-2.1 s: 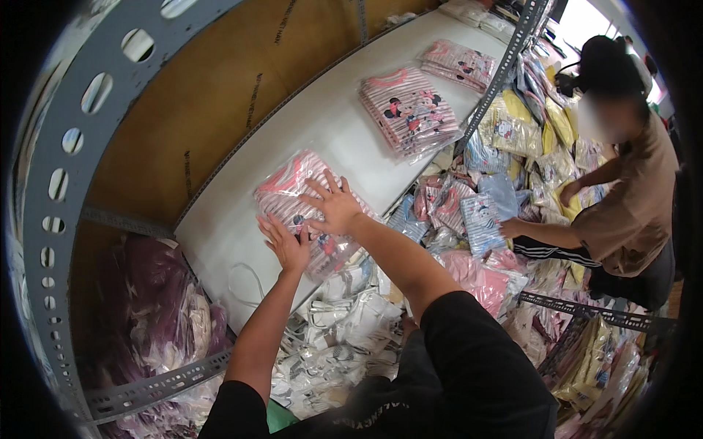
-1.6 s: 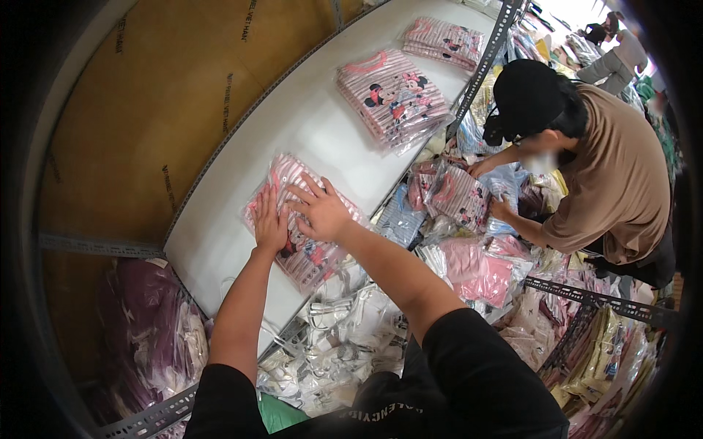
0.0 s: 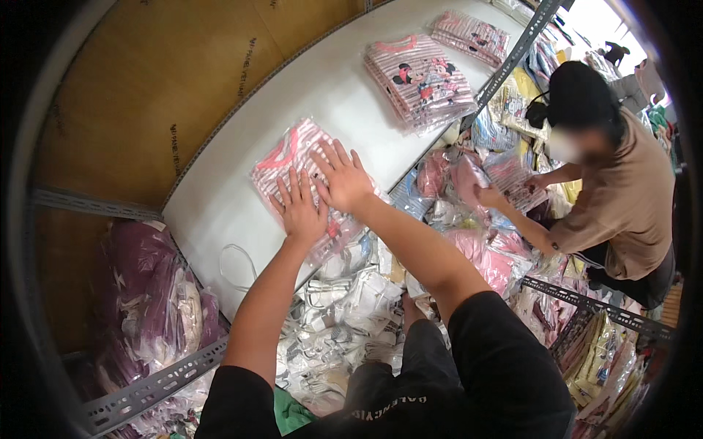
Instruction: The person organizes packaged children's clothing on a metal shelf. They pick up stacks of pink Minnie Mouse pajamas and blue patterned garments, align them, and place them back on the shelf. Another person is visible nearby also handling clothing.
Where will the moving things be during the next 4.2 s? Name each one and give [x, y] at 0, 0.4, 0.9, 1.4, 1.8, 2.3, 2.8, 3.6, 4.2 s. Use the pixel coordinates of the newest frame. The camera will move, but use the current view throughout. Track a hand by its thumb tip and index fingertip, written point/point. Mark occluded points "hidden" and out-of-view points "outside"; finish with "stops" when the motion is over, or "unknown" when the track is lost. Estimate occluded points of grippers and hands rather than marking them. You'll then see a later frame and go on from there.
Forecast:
stack of pink striped Minnie Mouse pajamas: [313, 189] [315, 188] [314, 185] [320, 178] [324, 169] [320, 168] [323, 171] [320, 181] [329, 169]
left hand: [321, 203]/[303, 175] [324, 197]/[304, 171] [302, 187]/[269, 202] [302, 177]/[300, 186] [307, 174]/[300, 185] [304, 176]/[285, 184] [304, 175]/[290, 182] [269, 189]/[294, 178] [292, 163]/[284, 165]
right hand: [320, 183]/[316, 156] [322, 180]/[318, 153] [322, 182]/[348, 146] [332, 164]/[360, 156] [336, 163]/[367, 148] [333, 163]/[365, 148] [332, 172]/[364, 148] [352, 174]/[353, 144] [344, 152]/[337, 120]

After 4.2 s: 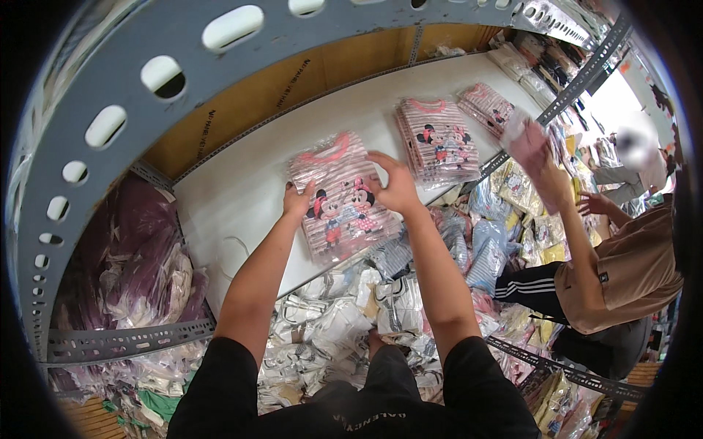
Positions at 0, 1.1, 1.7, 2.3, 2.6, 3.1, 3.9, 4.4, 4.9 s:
left hand: [310, 182]/[301, 182] [348, 213]/[333, 174] [349, 215]/[329, 175] [340, 240]/[331, 181] [312, 193]/[302, 201] [313, 195]/[324, 202] [307, 192]/[318, 201] [311, 189]/[324, 200] [335, 209]/[323, 175]
right hand: [363, 187]/[365, 158] [343, 182]/[347, 165] [338, 184]/[341, 164] [345, 200]/[348, 172] [349, 181]/[362, 175] [354, 179]/[361, 184] [357, 177]/[357, 189] [365, 181]/[362, 194] [345, 193]/[349, 168]

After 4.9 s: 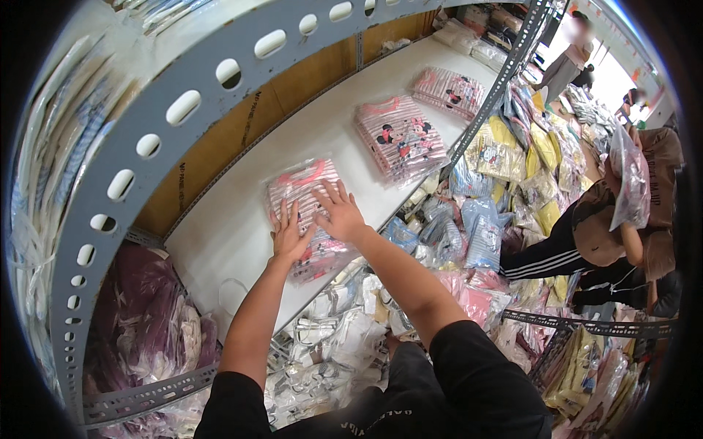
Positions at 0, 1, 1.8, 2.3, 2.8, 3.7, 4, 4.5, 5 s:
stack of pink striped Minnie Mouse pajamas: [311, 217] [314, 221] [314, 221] [314, 221] [314, 221] [314, 221] [314, 221] [314, 221] [294, 241]
left hand: [315, 230]/[295, 201] [298, 340]/[296, 334] [275, 389]/[278, 382] [283, 405]/[290, 400] [304, 411]/[307, 409] [300, 418]/[302, 415] [302, 416]/[305, 413] [261, 242]/[264, 246] [269, 249]/[281, 253]
right hand: [319, 214]/[317, 189] [424, 337]/[429, 325] [362, 329]/[363, 318] [435, 381]/[437, 380] [422, 351]/[423, 346] [374, 359]/[377, 352] [385, 348]/[390, 349] [336, 196]/[356, 192] [310, 222]/[317, 215]

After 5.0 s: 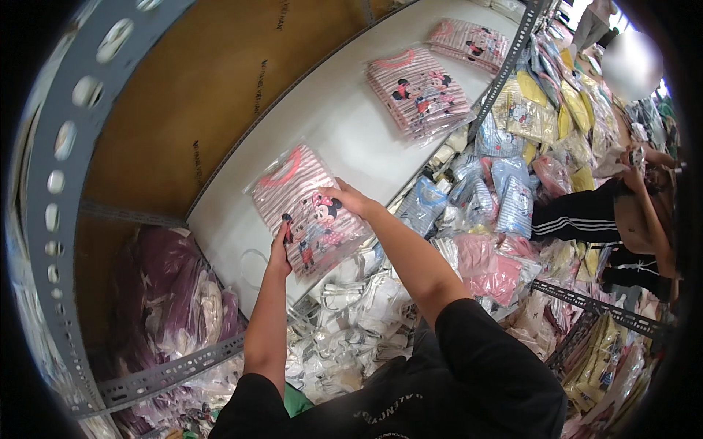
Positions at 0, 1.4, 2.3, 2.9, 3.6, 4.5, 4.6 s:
stack of pink striped Minnie Mouse pajamas: [308, 212] [300, 215] [300, 215] [300, 215] [300, 215] [296, 223] [299, 222]
stack of pink striped Minnie Mouse pajamas: [418, 92] [413, 95] [375, 133] [349, 165] [358, 158] [364, 151] [364, 151]
left hand: [284, 220]/[298, 224] [364, 108]/[352, 121] [369, 147]/[365, 150] [343, 185]/[339, 192] [314, 215]/[300, 205] [282, 235]/[297, 237] [284, 234]/[300, 236]
right hand: [323, 191]/[335, 181] [436, 78]/[453, 79] [397, 129]/[397, 118] [376, 161]/[369, 149] [379, 154]/[386, 151] [300, 205]/[322, 195] [300, 203]/[323, 197]

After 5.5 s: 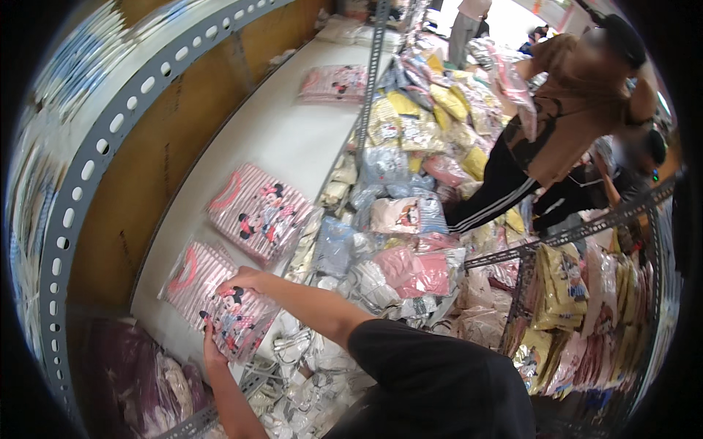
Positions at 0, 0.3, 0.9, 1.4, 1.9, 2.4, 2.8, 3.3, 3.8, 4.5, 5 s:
stack of pink striped Minnie Mouse pajamas: [220, 301] [205, 270] [295, 132] [292, 148] [278, 168] [251, 219] [250, 220] [252, 213] [255, 215] [264, 207] [266, 204]
stack of pink striped Minnie Mouse pajamas: [260, 213] [260, 213] [260, 213] [260, 213] [241, 247] [218, 302] [225, 283] stops
left hand: [206, 321]/[215, 317] [193, 310]/[197, 305] [279, 144]/[293, 148] [284, 158]/[288, 162] [227, 255]/[231, 262] [202, 310]/[208, 322] [213, 280]/[193, 273] [269, 255]/[230, 234] [231, 222]/[242, 233] [238, 209]/[256, 213] [249, 219]/[256, 224]
right hand: [222, 291]/[235, 289] [219, 271]/[217, 245] [304, 116]/[303, 124] [297, 132]/[300, 136] [285, 155]/[287, 157] [255, 208]/[263, 196] [249, 207]/[259, 201] [260, 198]/[266, 199] [263, 195]/[265, 201] [259, 181]/[261, 171] [271, 174]/[283, 158]

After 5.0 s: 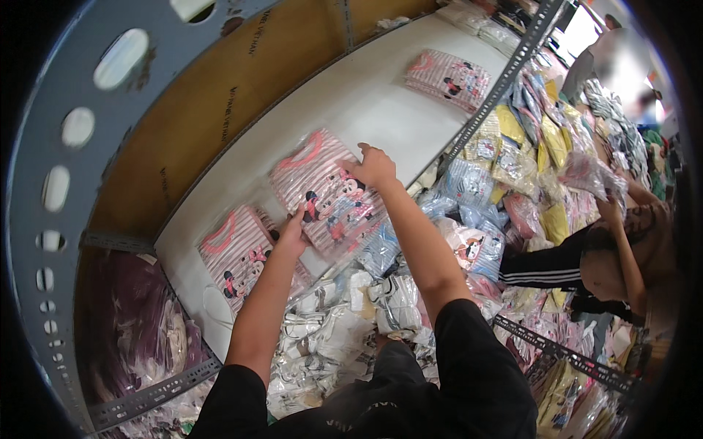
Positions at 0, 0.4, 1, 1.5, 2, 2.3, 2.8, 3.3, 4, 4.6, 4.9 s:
left hand: [303, 204]/[311, 208] [341, 328]/[345, 312] [263, 390]/[266, 386] [286, 404]/[288, 400] [282, 433]/[284, 430] [291, 430]/[292, 427] [289, 425]/[288, 418] [284, 397]/[285, 393] [260, 336]/[265, 325] [252, 356]/[259, 345] [257, 356]/[265, 346]
right hand: [344, 165]/[364, 148] [429, 330]/[440, 322] [365, 354]/[371, 344] [337, 324]/[346, 315] [234, 282]/[235, 248] unknown

